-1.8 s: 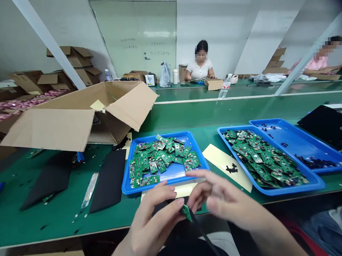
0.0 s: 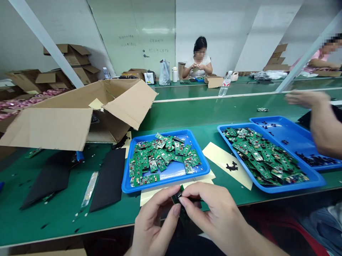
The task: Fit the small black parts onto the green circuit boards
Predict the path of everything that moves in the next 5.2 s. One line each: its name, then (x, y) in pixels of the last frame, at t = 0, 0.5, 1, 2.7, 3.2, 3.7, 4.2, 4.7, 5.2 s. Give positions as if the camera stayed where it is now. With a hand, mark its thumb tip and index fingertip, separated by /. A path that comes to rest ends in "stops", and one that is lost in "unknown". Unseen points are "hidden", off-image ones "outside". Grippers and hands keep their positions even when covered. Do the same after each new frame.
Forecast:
green circuit board: (180, 203) (180, 200) (176, 203) (221, 155) hidden hidden hidden hidden hidden
thin black foam strip: (184, 199) (191, 193) (196, 189) (237, 170) (274, 133) (270, 131) (214, 188) (200, 192) (187, 197)
left hand: (176, 206)/(179, 187) (176, 200)/(179, 191) (168, 195)/(167, 185) (168, 178)/(167, 166) unknown
right hand: (184, 198)/(182, 207) (186, 195)/(182, 207) (190, 194)/(190, 193) (234, 156)/(239, 156) (266, 130)/(273, 128) (265, 131)/(264, 131) (209, 176)/(206, 177) unknown

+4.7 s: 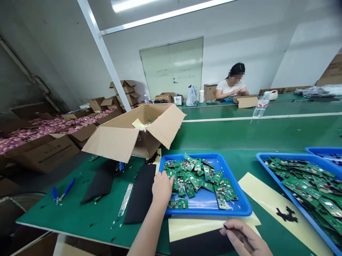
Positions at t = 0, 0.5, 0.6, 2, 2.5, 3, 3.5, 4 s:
thin black foam strip: (245, 236) (227, 235) (230, 242) (230, 251) (238, 240) (222, 228) (220, 225) (226, 232)
green circuit board: hidden (167, 179) (173, 187) (208, 242) (206, 236) (218, 255) (218, 252) outside
left hand: (171, 176)/(168, 170) (174, 182)/(173, 180) (179, 193)/(181, 191) (232, 244)/(223, 251) (218, 225)/(217, 233) (223, 229)/(228, 247) (220, 223)/(226, 247) (224, 230)/outside

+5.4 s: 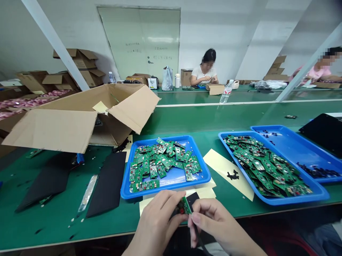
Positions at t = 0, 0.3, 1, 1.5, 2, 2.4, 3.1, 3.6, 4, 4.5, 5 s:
thin black foam strip: (200, 239) (221, 255) (223, 239) (217, 244) (187, 199) (190, 200) (200, 206) (206, 210) (191, 230) (202, 247) (198, 244)
green circuit board: (185, 206) (188, 220) (190, 220) (189, 220) (187, 218) (186, 223) (186, 231) (186, 207) (183, 211) (187, 221) (188, 223)
left hand: (183, 211)/(187, 196) (191, 227)/(187, 210) (193, 226)/(190, 209) (201, 247)/(202, 220) (194, 220)/(200, 213) (192, 226)/(197, 216) (194, 242)/(199, 249) (184, 213)/(190, 203) (172, 205)/(177, 202) (190, 230)/(186, 211) (192, 235)/(189, 201)
right hand: (190, 216)/(192, 230) (192, 229)/(196, 247) (191, 230)/(201, 241) (189, 212)/(194, 222) (201, 201)/(190, 205) (205, 202)/(192, 191) (196, 201)/(189, 209) (249, 191)/(241, 180) (190, 232)/(196, 247) (190, 236)/(197, 242) (194, 224)/(201, 233)

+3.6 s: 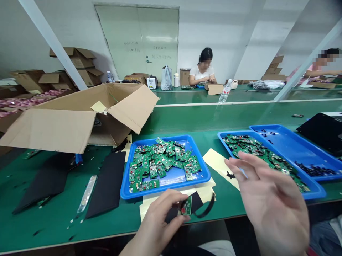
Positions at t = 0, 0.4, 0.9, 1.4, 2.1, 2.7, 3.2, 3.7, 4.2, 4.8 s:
thin black foam strip: (207, 209) (193, 229) (203, 247) (200, 244) (200, 224) (200, 213) (207, 198) (286, 160) (240, 167) (191, 192)
green circuit board: (186, 207) (184, 210) (188, 221) (189, 222) (186, 216) (183, 212) (192, 193) hidden hidden hidden
left hand: (185, 212)/(191, 203) (172, 205)/(177, 202) (192, 230)/(187, 210) (193, 234)/(190, 200) (182, 217)/(192, 207) (176, 198)/(180, 196) (179, 191)/(179, 181) (159, 194)/(163, 185) (155, 181)/(157, 175) (160, 172)/(160, 163)
right hand: (249, 190)/(242, 179) (191, 232)/(198, 246) (191, 235)/(199, 241) (195, 223)/(202, 232) (195, 211)/(193, 225) (187, 223)/(194, 217) (202, 190)/(209, 199) (280, 156)/(287, 156) (236, 171)/(238, 171) (190, 195)/(186, 189)

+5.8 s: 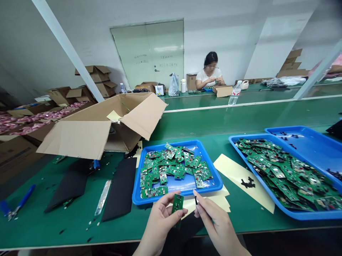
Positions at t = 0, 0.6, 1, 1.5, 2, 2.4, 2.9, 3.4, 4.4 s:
thin black foam strip: (196, 201) (190, 213) (191, 213) (193, 214) (194, 213) (190, 211) (185, 208) (184, 208) hidden
green circuit board: (177, 210) (181, 228) (182, 231) (183, 231) (182, 230) (182, 233) (182, 229) (182, 229) (185, 222)
left hand: (185, 209)/(180, 194) (188, 214)/(192, 215) (187, 217)/(193, 217) (188, 212)/(193, 220) (189, 209)/(193, 216) (185, 208)/(192, 202) (186, 211)/(191, 210) (189, 208)/(191, 213) (189, 206)/(192, 220)
right hand: (201, 208)/(192, 190) (196, 216)/(182, 196) (195, 215)/(181, 197) (196, 215)/(181, 197) (195, 214)/(181, 197) (194, 218)/(180, 210) (194, 215)/(179, 201) (194, 214)/(179, 199) (196, 205)/(185, 208)

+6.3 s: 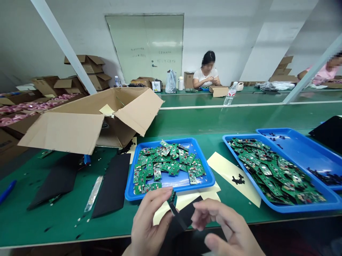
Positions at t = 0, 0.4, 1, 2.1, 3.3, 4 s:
thin black foam strip: (180, 220) (186, 223) (187, 218) (182, 206) (191, 206) (189, 221)
green circuit board: (173, 201) (179, 209) (183, 218) (185, 222) (188, 214) hidden
left hand: (169, 211)/(174, 197) (177, 217)/(176, 202) (183, 232)/(182, 209) (177, 222)/(178, 199) (187, 226)/(189, 205) (176, 221)/(185, 215)
right hand: (205, 238)/(192, 213) (185, 224)/(190, 234) (191, 229)/(196, 232) (193, 204)/(187, 211) (206, 207)/(202, 188) (189, 224)/(195, 228)

